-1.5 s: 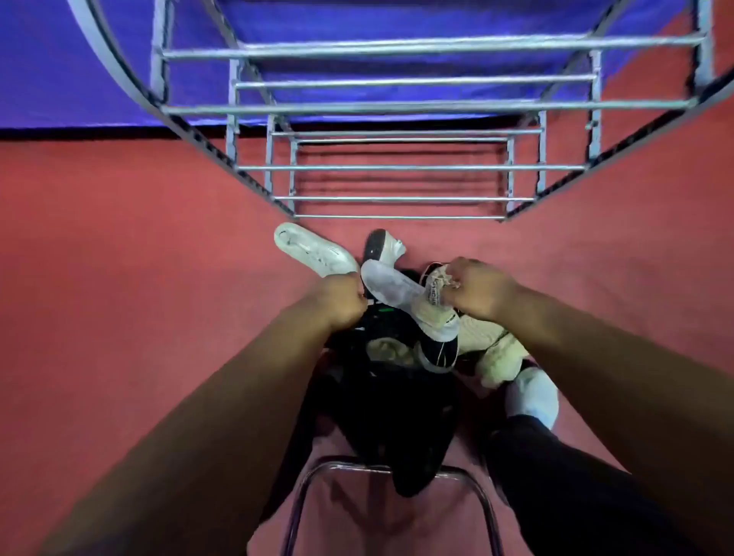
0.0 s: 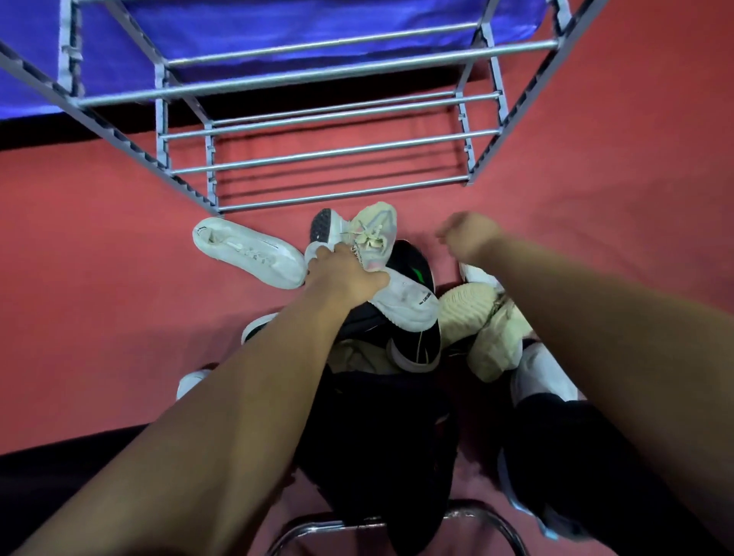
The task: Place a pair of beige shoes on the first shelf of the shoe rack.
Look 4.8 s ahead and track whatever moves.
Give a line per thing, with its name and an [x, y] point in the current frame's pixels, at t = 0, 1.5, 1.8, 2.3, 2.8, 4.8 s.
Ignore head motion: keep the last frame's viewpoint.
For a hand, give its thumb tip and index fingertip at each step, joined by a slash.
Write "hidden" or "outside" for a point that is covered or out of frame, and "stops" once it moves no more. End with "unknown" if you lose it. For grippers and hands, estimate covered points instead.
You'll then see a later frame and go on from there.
beige chunky shoe with grey panels: [370, 238] [389, 242] [388, 241] [386, 237] [360, 274] [248, 152]
beige chunky shoe with grey panels: [500, 338] [453, 268] [452, 261] [449, 257] [433, 240] [291, 151]
left hand: [382, 280]/[344, 254] [384, 285]/[362, 250] [391, 280]/[354, 243] [390, 270]/[351, 227] [362, 324]/[335, 300] [258, 194]/[245, 193]
right hand: [444, 237]/[438, 240] [463, 272]/[475, 289] [437, 270]/[461, 293] [443, 300]/[478, 257] [426, 297]/[457, 267] [306, 184]/[315, 198]

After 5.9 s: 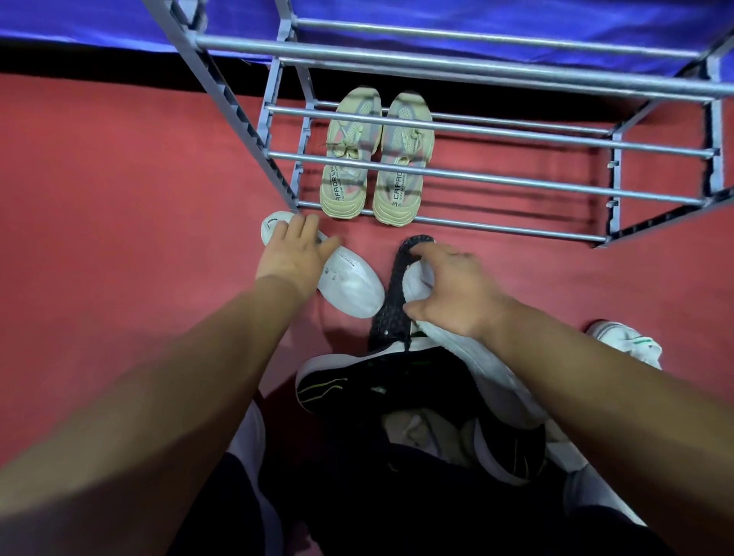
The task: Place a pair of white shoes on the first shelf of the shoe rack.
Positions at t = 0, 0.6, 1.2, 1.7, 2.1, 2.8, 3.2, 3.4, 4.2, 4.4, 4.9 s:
white shoe: [330, 268] [340, 274] [405, 338] [405, 339] [460, 277] [478, 264] [487, 175] [481, 156] [468, 164] stops
white shoe: [470, 344] [475, 306] [457, 319] [458, 320] [519, 283] [513, 279] [552, 196] [541, 171] [524, 173] stops
left hand: [307, 270]/[331, 238] [329, 322]/[301, 279] [427, 445]/[379, 359] [450, 419]/[389, 357] [466, 376]/[421, 305] [481, 328]/[446, 292] [495, 230]/[471, 227] [493, 209]/[470, 222] [465, 232]/[447, 192] [463, 231]/[440, 190] [438, 258]/[429, 230]
right hand: [406, 308]/[413, 248] [464, 346]/[499, 306] [449, 429]/[516, 352] [442, 397]/[487, 357] [519, 367]/[527, 335] [516, 311]/[542, 288] [549, 237]/[580, 228] [538, 207]/[561, 198] [512, 233]/[538, 215] [514, 230]/[538, 216] [527, 255]/[551, 240]

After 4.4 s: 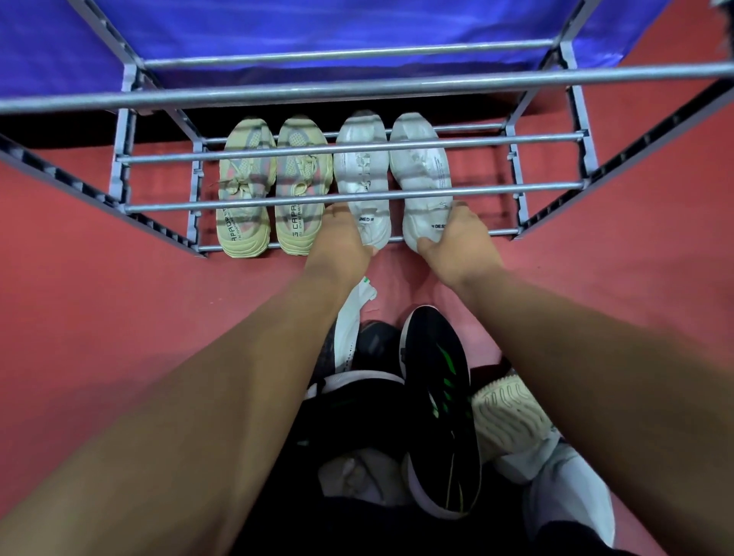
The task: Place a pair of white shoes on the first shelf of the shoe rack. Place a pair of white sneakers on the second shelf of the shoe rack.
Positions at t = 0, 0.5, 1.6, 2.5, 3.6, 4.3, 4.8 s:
white sneaker with green heel mark: [347, 323] [347, 323] [347, 323] [347, 323] [301, 330] stops
white sneaker with green heel mark: [530, 456] [530, 456] [530, 456] [550, 413] [393, 367] [386, 333] [396, 338]
black shoe with green stripes: [353, 407] [353, 407] [313, 417] [306, 414] stops
black shoe with green stripes: [439, 409] [439, 409] [430, 410] [416, 356] [393, 402] stops
left hand: [374, 249]/[343, 211] [347, 284]/[335, 256] [254, 480]/[234, 430] [426, 426]/[427, 392] [255, 379]/[269, 361] [284, 390]/[251, 355] [289, 390]/[261, 355]
right hand: [420, 242]/[443, 222] [437, 265]/[459, 245] [403, 475]/[466, 415] [537, 369]/[544, 364] [370, 427]/[369, 424] [345, 375]/[403, 355] [369, 381]/[424, 362]

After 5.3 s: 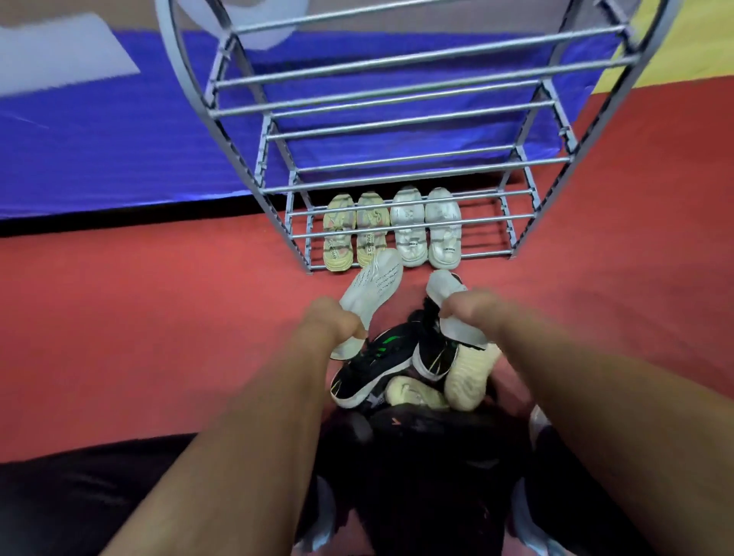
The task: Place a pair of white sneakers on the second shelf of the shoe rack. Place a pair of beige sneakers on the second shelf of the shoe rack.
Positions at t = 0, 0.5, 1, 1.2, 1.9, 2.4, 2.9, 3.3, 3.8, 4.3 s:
white sneaker with green heel mark: [367, 296] [319, 237] [322, 192] [319, 179] [319, 190] [318, 196] stops
white sneaker with green heel mark: [455, 307] [402, 223] [375, 190] [370, 174] [365, 190] [366, 194] stops
beige knit sneaker with lime trim: [414, 393] [414, 393] [414, 393] [414, 393] [414, 393] [414, 393] [414, 393] [423, 395] [425, 398] [430, 365]
beige knit sneaker with lime trim: [470, 374] [470, 374] [470, 374] [470, 374] [470, 374] [470, 374] [470, 374] [474, 352] [476, 348] [481, 333]
left hand: [367, 335]/[342, 323] [334, 269]/[306, 262] [328, 226]/[305, 222] [329, 209]/[308, 213] [330, 231]/[300, 209] [328, 242]/[298, 230] [375, 359]/[375, 352] [393, 415]/[398, 385] [405, 387]/[393, 364] [415, 351]/[410, 339]
right hand: [439, 313]/[463, 302] [393, 247]/[420, 246] [363, 216]/[391, 210] [361, 203]/[376, 217] [352, 233]/[375, 202] [369, 242]/[381, 220] [423, 340]/[424, 346] [451, 382]/[464, 374] [438, 373]/[471, 365] [470, 340]/[478, 338]

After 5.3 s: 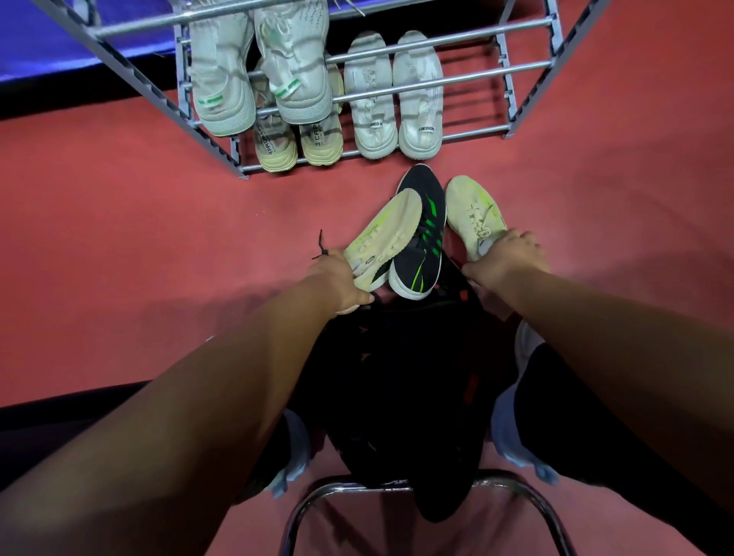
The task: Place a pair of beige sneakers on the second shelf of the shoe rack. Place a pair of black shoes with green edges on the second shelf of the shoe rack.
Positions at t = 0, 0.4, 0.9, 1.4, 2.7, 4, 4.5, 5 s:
beige knit sneaker with lime trim: [381, 243] [384, 247] [394, 173] [390, 70] [370, 24] outside stops
beige knit sneaker with lime trim: [477, 220] [479, 211] [502, 164] [511, 22] outside stops
black shoe with green stripes: [342, 283] [342, 283] [342, 283] [342, 283] [342, 283] [344, 280] [349, 274] [326, 281]
black shoe with green stripes: [421, 235] [421, 235] [421, 235] [421, 235] [421, 235] [413, 224] [412, 218] [396, 220]
left hand: [375, 299]/[331, 253] [389, 288]/[356, 292] [397, 183]/[369, 211] [397, 87]/[365, 114] [390, 81]/[349, 52] [334, 285]/[315, 249] [338, 318]/[307, 276] [321, 313]/[308, 291]
right hand: [461, 268]/[515, 241] [468, 234]/[503, 227] [478, 175]/[530, 179] [495, 79]/[562, 58] [427, 53]/[455, 40] [399, 250]/[446, 230] [389, 263]/[433, 239] [390, 237]/[430, 212]

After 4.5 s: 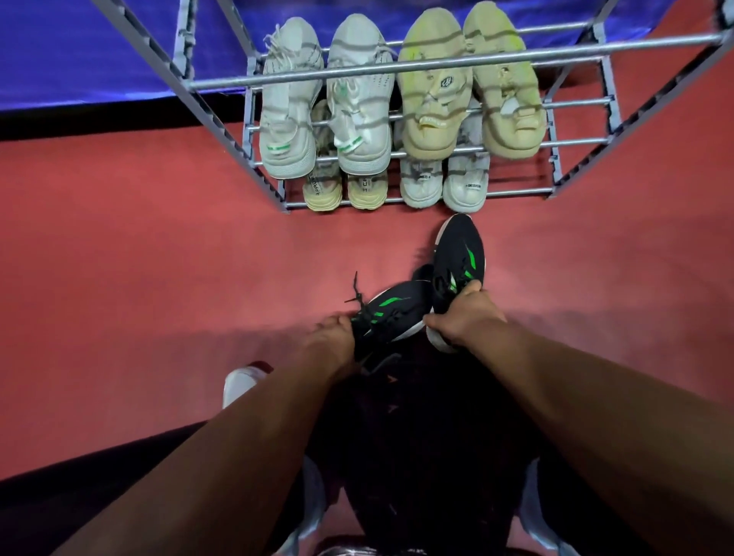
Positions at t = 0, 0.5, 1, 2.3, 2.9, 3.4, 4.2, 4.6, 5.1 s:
black shoe with green stripes: [384, 321] [372, 328] [237, 324] outside outside outside outside stops
black shoe with green stripes: [455, 273] [447, 276] [436, 205] outside outside outside outside stops
left hand: [368, 366]/[340, 317] [363, 366]/[348, 339] [228, 374]/[164, 352] [282, 31]/[222, 37] [272, 45]/[227, 44] [258, 104]/[193, 31] [229, 185]/[196, 190] [329, 352]/[300, 372] [381, 435]/[364, 386]
right hand: [426, 315]/[471, 293] [437, 293]/[478, 271] [457, 247]/[520, 161] [321, 27]/[394, 0] [314, 38]/outside [310, 65]/outside [379, 173]/[409, 167] [404, 312]/[428, 308] [465, 391]/[478, 364]

